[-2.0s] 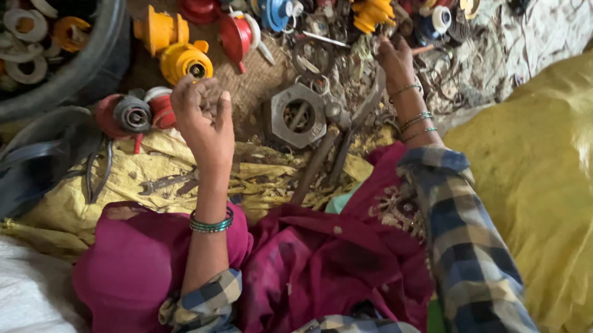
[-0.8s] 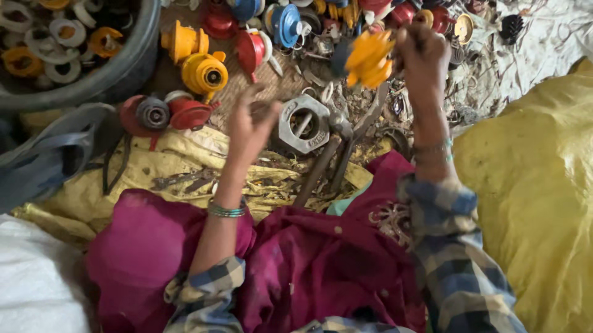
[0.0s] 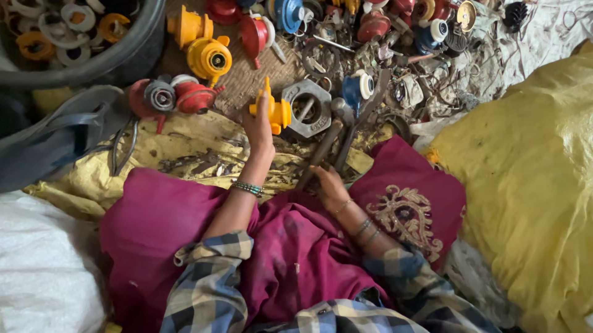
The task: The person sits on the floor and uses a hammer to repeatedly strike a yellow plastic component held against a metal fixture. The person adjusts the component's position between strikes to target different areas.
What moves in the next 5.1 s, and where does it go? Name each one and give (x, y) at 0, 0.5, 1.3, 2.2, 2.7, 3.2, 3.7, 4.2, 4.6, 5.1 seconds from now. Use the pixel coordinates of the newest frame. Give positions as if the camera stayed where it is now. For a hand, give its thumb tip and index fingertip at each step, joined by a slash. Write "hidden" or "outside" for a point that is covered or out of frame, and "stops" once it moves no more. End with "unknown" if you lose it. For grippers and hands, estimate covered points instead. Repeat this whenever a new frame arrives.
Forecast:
yellow gas regulator: (274, 112) (279, 111) (282, 102) (266, 105) (264, 112) (278, 109) (283, 110) (285, 101) (286, 100) (291, 102)
hammer with wooden handle: (327, 141) (334, 140) (325, 119) (368, 116) (333, 132) (335, 134) (316, 141) (351, 125) (330, 123) (332, 112)
left hand: (262, 92)/(261, 96) (278, 99)/(269, 94) (288, 125)/(268, 87) (267, 115)/(251, 96) (266, 122)/(258, 88) (270, 94)/(270, 105) (268, 93)/(268, 93) (277, 85)/(270, 78) (281, 86)/(271, 70) (284, 88)/(270, 71)
right hand: (312, 165)/(310, 162) (328, 145)/(323, 151) (321, 161)/(336, 134) (355, 150)/(372, 127) (325, 166)/(343, 139) (326, 171)/(345, 142) (317, 175)/(331, 146) (337, 163)/(360, 137) (323, 152)/(338, 129) (326, 148)/(344, 125)

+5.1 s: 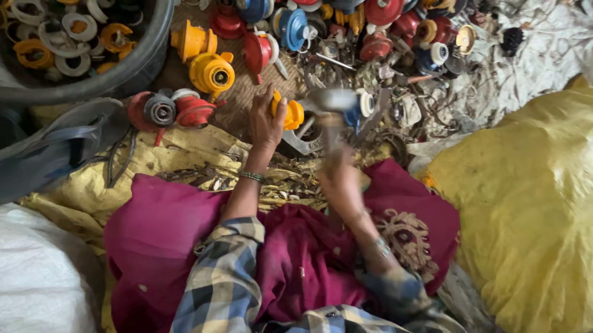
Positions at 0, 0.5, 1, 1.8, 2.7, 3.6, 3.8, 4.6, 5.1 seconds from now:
yellow gas regulator: (290, 113) (291, 111) (290, 111) (293, 110) (289, 109) (284, 107) (282, 105) (268, 108) (274, 115)
hammer with wooden handle: (332, 128) (399, 111) (480, 124) (357, 125) (356, 126) (488, 114) (331, 116) (320, 149) (318, 148)
left hand: (284, 99)/(271, 81) (286, 98)/(271, 81) (286, 99)/(272, 81) (286, 100)/(272, 82) (286, 95)/(271, 75) (277, 95)/(260, 75) (269, 95)/(253, 73) (263, 98)/(257, 80) (267, 96)/(264, 86)
right hand: (324, 162)/(342, 140) (350, 158)/(381, 141) (390, 163)/(426, 151) (332, 152)/(351, 144) (340, 171)/(354, 155) (392, 154)/(430, 140) (323, 157)/(337, 141) (317, 178)/(328, 160) (317, 178)/(328, 161)

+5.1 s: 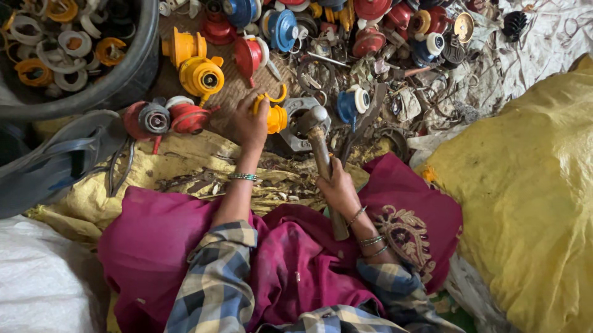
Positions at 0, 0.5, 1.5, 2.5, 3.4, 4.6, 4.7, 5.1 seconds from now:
hammer with wooden handle: (320, 148) (363, 126) (327, 127) (361, 124) (332, 131) (308, 143) (317, 148) (330, 151)
left hand: (264, 99)/(262, 89) (267, 101)/(263, 89) (275, 104)/(268, 91) (271, 104)/(266, 90) (273, 105)/(270, 97) (267, 104)/(269, 96) (269, 102)/(270, 94) (271, 99)/(273, 105)
right hand: (320, 178)/(330, 160) (337, 167)/(363, 148) (326, 169)/(340, 154) (335, 161)/(355, 149) (328, 168)/(343, 152) (317, 174)/(332, 158) (316, 175)/(329, 160) (326, 172)/(327, 166)

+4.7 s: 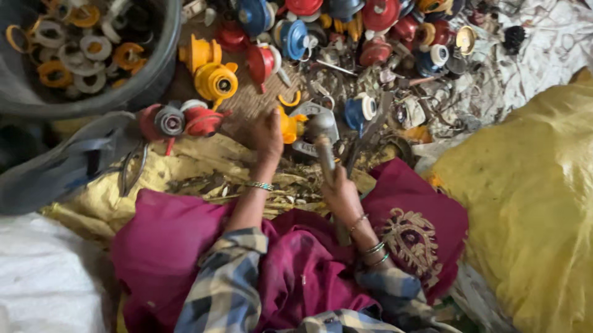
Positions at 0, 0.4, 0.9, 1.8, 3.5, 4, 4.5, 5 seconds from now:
yellow gas regulator: (288, 126) (284, 127) (282, 127) (280, 121) (290, 118) (284, 116) (312, 124) (298, 128)
hammer with wooden handle: (325, 153) (338, 155) (344, 163) (311, 171) stops
yellow plastic collar ring: hidden (300, 125) (299, 125) (318, 128) hidden hidden hidden hidden
left hand: (276, 108)/(277, 101) (278, 105)/(280, 111) (281, 108)/(283, 110) (276, 102)/(279, 104) (283, 100)/(279, 103) (282, 97)/(273, 89) (324, 134)/(320, 111) (304, 115)/(299, 100)
right hand: (320, 181)/(333, 166) (331, 177)/(331, 171) (335, 180)/(345, 166) (319, 137)/(314, 116) unknown

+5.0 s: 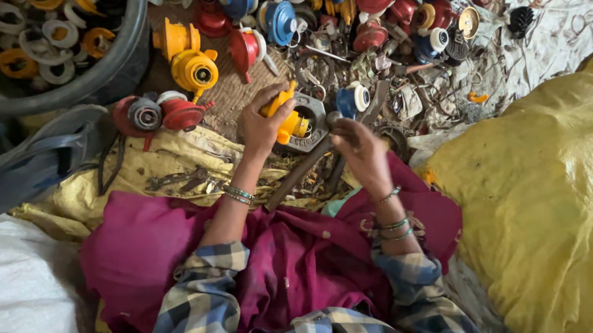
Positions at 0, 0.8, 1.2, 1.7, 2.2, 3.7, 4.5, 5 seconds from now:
yellow gas regulator: (288, 118) (300, 123) (302, 126) (304, 125) (305, 127) (277, 111) (283, 101) (292, 101)
left hand: (294, 105)/(289, 89) (308, 105)/(303, 92) (309, 106)/(307, 97) (309, 106)/(304, 94) (313, 113)/(310, 96) (271, 90)/(266, 83) (272, 81)/(267, 81) (283, 81)/(275, 78)
right hand: (337, 139)/(340, 121) (313, 137)/(315, 119) (315, 140)/(316, 123) (315, 138)/(319, 122) (318, 143)/(317, 125) (329, 116)/(327, 106) (315, 158)/(302, 144) (268, 46)/(256, 4)

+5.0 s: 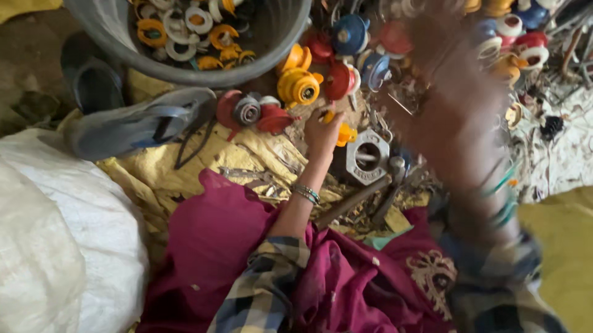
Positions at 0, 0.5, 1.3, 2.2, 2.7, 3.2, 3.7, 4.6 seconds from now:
yellow gas regulator: (342, 132) (361, 139) (349, 149) (348, 159) (351, 165) (359, 159) (376, 154) (350, 145)
left hand: (342, 113)/(333, 108) (372, 160)/(375, 137) (361, 166)/(365, 148) (348, 134)/(357, 139) (350, 135)/(365, 148) (355, 137)/(360, 142) (375, 169)/(371, 145) (333, 134)/(344, 131)
right hand: (391, 91)/(406, 59) (406, 176)/(410, 169) (400, 177)/(403, 172) (350, 182)/(367, 161) (358, 177)/(378, 163) (377, 167)/(370, 158) (391, 167)/(378, 158) (339, 174)/(343, 163)

